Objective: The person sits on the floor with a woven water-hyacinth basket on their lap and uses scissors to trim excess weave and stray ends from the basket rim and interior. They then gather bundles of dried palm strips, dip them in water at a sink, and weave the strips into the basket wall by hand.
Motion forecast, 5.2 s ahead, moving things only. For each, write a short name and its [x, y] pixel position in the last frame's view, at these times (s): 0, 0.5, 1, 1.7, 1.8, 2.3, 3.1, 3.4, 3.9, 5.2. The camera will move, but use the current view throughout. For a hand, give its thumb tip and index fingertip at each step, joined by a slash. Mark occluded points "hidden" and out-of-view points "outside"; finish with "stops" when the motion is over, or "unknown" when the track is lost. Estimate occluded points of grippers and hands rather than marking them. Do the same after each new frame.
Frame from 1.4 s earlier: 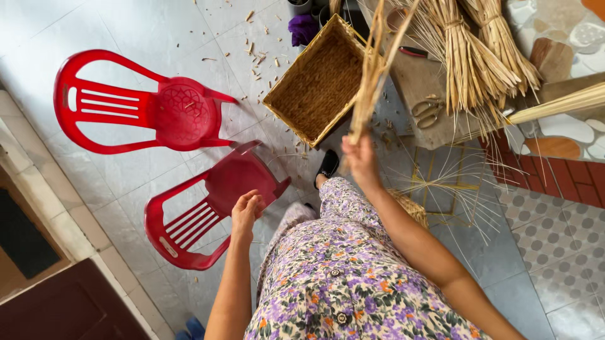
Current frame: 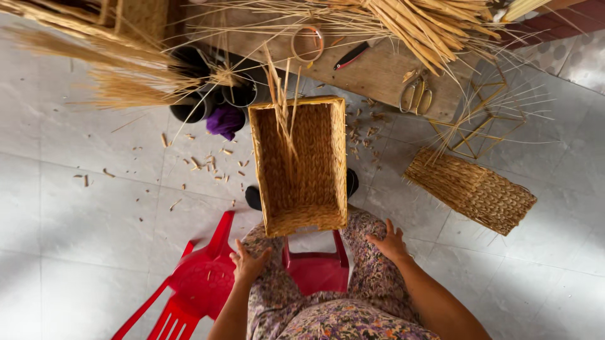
rectangular woven basket with yellow rim: [300, 165] [300, 165] [300, 165] [300, 165] [300, 165] [300, 165] [309, 191] [311, 219] [325, 269] [328, 263]
single dried weaving strip: hidden hidden hidden hidden hidden [304, 161] [362, 201] [371, 213] [404, 269] [341, 310]
left hand: [274, 246]/[231, 233] [241, 238]/[207, 226] [240, 241]/[207, 232] [246, 241]/[227, 240] [247, 241]/[233, 240] [292, 235]/[293, 227] [303, 224]/[307, 223] [311, 270]/[316, 268] [323, 298]/[328, 299] [336, 311]/[332, 304]
right hand: [356, 227]/[387, 204] [376, 205]/[395, 195] [381, 213]/[399, 199] [353, 202]/[361, 192] [328, 190]/[331, 180] [298, 163]/[301, 161] [338, 221]/[347, 203] [354, 239]/[362, 228] [391, 290]/[391, 279] [333, 290]/[330, 285]

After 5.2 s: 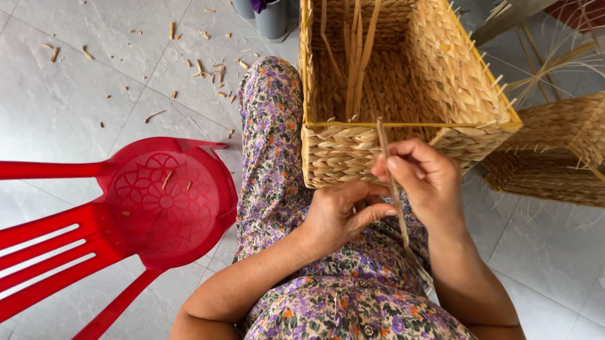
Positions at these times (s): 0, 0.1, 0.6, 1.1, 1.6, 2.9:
single dried weaving strip: [399, 210] [410, 210] [384, 195] [378, 194] [363, 185] [376, 185]
left hand: [389, 209]/[382, 194] [355, 183]/[351, 174] [315, 133]/[315, 124] [315, 141]/[319, 125] [307, 117]/[313, 110] [303, 139]/[304, 134]
right hand: [391, 159]/[385, 154] [391, 165]/[384, 162] [365, 167]/[365, 174] [359, 166]/[358, 170] [345, 152]/[347, 156] [315, 134]/[322, 131]

